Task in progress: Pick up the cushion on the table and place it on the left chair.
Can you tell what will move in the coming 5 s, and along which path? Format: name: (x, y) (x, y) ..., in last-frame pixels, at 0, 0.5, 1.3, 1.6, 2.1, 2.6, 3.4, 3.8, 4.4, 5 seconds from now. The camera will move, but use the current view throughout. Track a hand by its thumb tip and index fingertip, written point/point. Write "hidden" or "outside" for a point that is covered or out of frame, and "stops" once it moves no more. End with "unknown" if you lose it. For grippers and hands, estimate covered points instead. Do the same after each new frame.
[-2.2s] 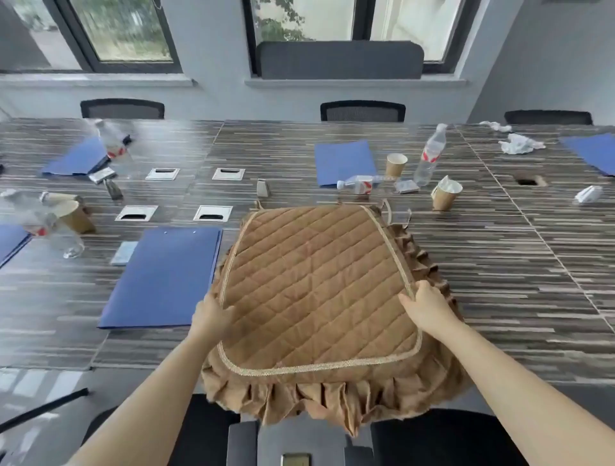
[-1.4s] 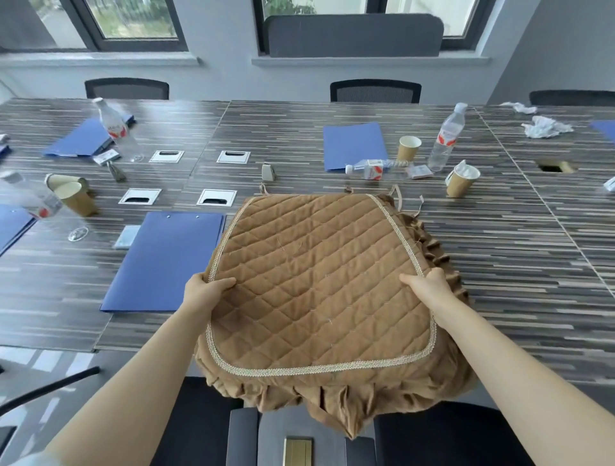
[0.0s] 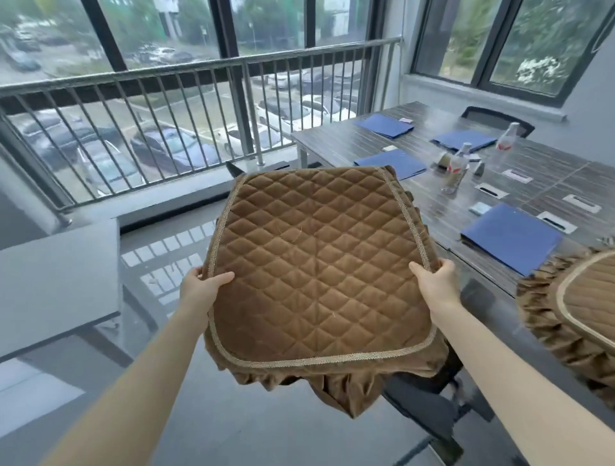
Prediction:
brown quilted ruffled cushion: (319, 269) (251, 236) (232, 161) (239, 145) (270, 131) (288, 120) (279, 115) (293, 107) (304, 125) (296, 168)
left hand: (235, 273)/(217, 267) (178, 252)/(164, 252) (183, 164)/(174, 166) (198, 153)/(192, 156) (234, 141)/(231, 141) (272, 110)/(274, 105) (287, 107)/(280, 105) (277, 81)/(278, 86) (280, 113)/(281, 110) (274, 162)/(272, 160)
right hand: (412, 261)/(430, 262) (321, 215)/(335, 216) (281, 149)/(288, 149) (284, 135)/(289, 132) (309, 119)/(312, 115) (304, 110)/(306, 105) (304, 125)/(312, 119) (311, 152)/(331, 159) (319, 161)/(335, 156) (315, 193)/(323, 191)

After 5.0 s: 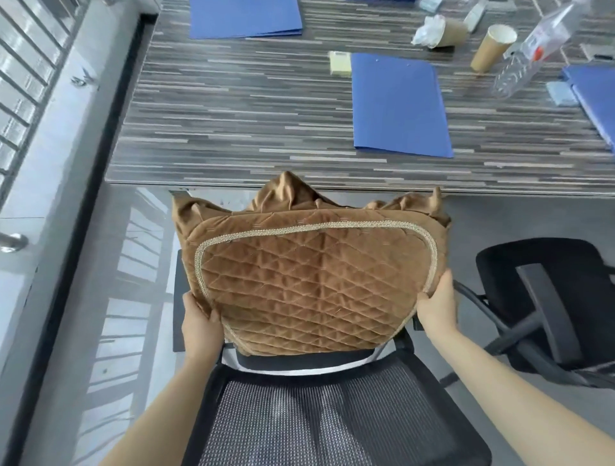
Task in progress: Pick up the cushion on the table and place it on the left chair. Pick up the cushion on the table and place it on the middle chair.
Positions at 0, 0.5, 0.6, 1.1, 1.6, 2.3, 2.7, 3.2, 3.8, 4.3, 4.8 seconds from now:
brown quilted ruffled cushion: (313, 281) (309, 286) (308, 285) (300, 293) (300, 292) (299, 293) (299, 293) (297, 291) (287, 253) stops
left hand: (213, 306)/(204, 306) (230, 297)/(221, 286) (232, 290)/(220, 276) (242, 294)/(229, 280) (244, 286)/(227, 277) (246, 295)/(232, 274) (291, 285)/(285, 263) (291, 286)/(284, 267) (334, 303)/(326, 280) outside outside
right hand: (425, 294)/(431, 275) (393, 286)/(392, 273) (388, 277)/(390, 260) (360, 278)/(372, 270) (356, 285)/(372, 273) (351, 281)/(364, 262) (319, 289)/(322, 269) (321, 291)/(322, 271) (382, 320)/(390, 293) outside outside

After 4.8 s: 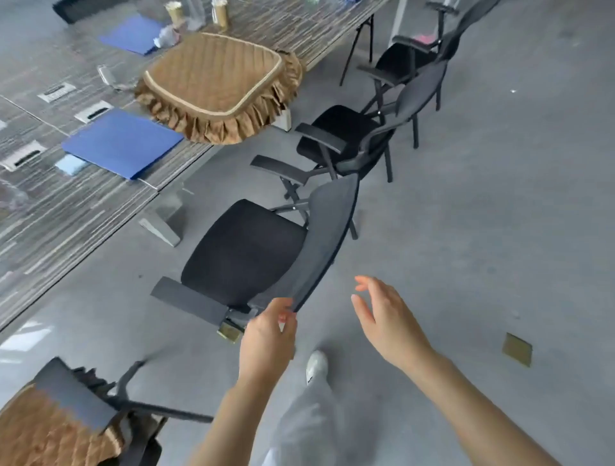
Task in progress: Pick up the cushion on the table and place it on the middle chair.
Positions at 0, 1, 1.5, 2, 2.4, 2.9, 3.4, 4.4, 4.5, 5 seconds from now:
brown quilted ruffled cushion: (216, 77) (216, 77) (216, 77) (216, 77) (217, 88) (216, 90) (222, 83) (211, 169) (215, 171) (209, 153)
left hand: (286, 315)/(293, 304) (343, 139)/(345, 136) (287, 97)/(285, 96) (228, 86)/(217, 93) (217, 101)/(204, 117) (207, 94)/(190, 113) (200, 77)/(188, 88) (206, 219)/(183, 240) (217, 231)/(199, 248) (208, 188)/(159, 207)
right hand: (356, 298)/(359, 280) (391, 88)/(384, 88) (336, 51)/(329, 53) (281, 30)/(279, 35) (271, 43)/(274, 50) (265, 49)/(270, 51) (268, 35)/(263, 32) (268, 86)/(255, 76) (263, 82)/(250, 71) (257, 63)/(236, 49)

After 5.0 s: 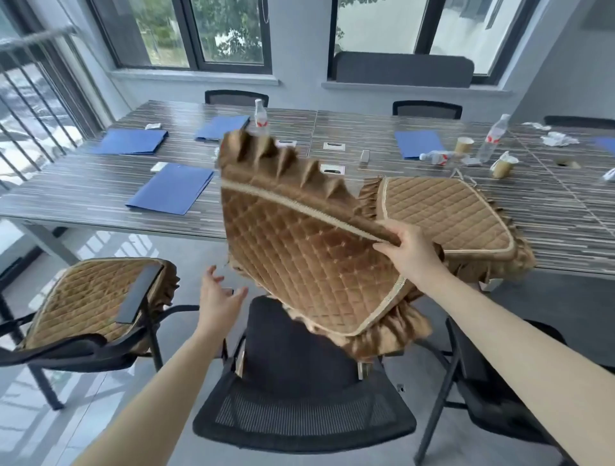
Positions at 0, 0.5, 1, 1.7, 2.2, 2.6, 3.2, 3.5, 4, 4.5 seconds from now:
brown quilted ruffled cushion: (312, 259) (318, 295) (302, 265) (314, 262) (304, 272) (295, 305) (301, 308) (296, 313) (297, 328) (298, 329)
left hand: (247, 286)/(215, 265) (305, 261)/(302, 255) (263, 243)/(256, 247) (226, 257)/(218, 246) (230, 291)/(221, 276) (227, 310)/(223, 299) (253, 307)/(249, 305) (252, 306)/(251, 302) (250, 334)/(239, 332) (248, 335)/(239, 332)
right hand: (374, 247)/(366, 225) (353, 248)/(340, 233) (383, 258)/(391, 248) (403, 264)/(405, 244) (385, 274)/(387, 262) (364, 305)/(367, 297) (355, 301)/(359, 296) (351, 293)/(356, 284) (344, 322)/(357, 320) (340, 326)/(361, 319)

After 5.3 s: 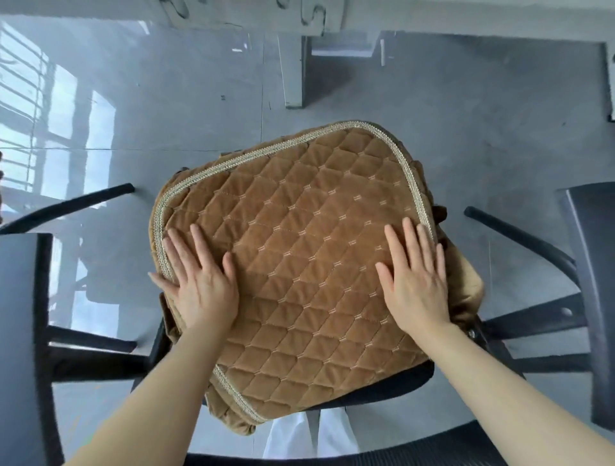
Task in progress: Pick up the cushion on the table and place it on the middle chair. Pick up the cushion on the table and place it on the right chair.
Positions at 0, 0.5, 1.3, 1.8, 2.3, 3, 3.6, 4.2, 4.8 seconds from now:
brown quilted ruffled cushion: outside outside outside outside outside outside (538, 39) (566, 24) outside
left hand: (227, 254)/(192, 229) (260, 290)/(223, 262) outside/(350, 429) unknown
right hand: (381, 263)/(394, 226) (362, 289)/(381, 251) outside unknown

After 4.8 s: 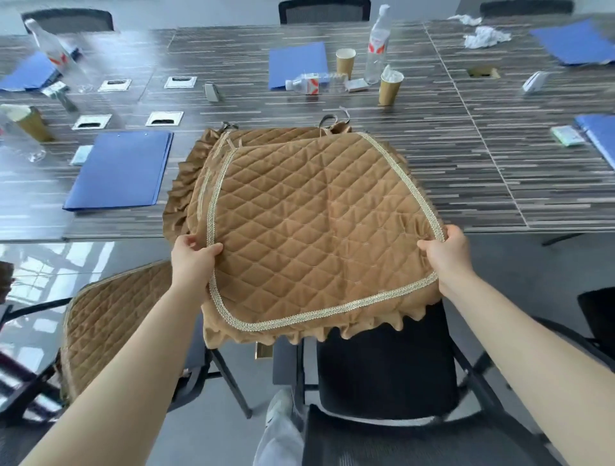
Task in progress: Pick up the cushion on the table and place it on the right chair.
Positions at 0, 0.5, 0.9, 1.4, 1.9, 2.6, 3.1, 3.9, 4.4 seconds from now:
brown quilted ruffled cushion: (322, 231) (404, 326) (404, 323) (471, 362) (420, 370) (463, 266) (458, 243) (398, 310) (381, 307)
left hand: (220, 242)/(199, 235) (286, 362)/(262, 352) (293, 388)/(262, 374) (398, 342)/(403, 276) (400, 345)/(393, 349) (357, 300)/(356, 289) (330, 275)/(322, 261) (323, 338)/(309, 331) (329, 330)/(320, 332)
right hand: (421, 242)/(427, 231) (558, 348)/(569, 329) (575, 345)/(581, 324) (536, 352)/(520, 343) (549, 332)/(562, 277) (556, 352)/(568, 333) (574, 271)/(602, 255) (480, 319)/(485, 313) (449, 299)/(456, 292)

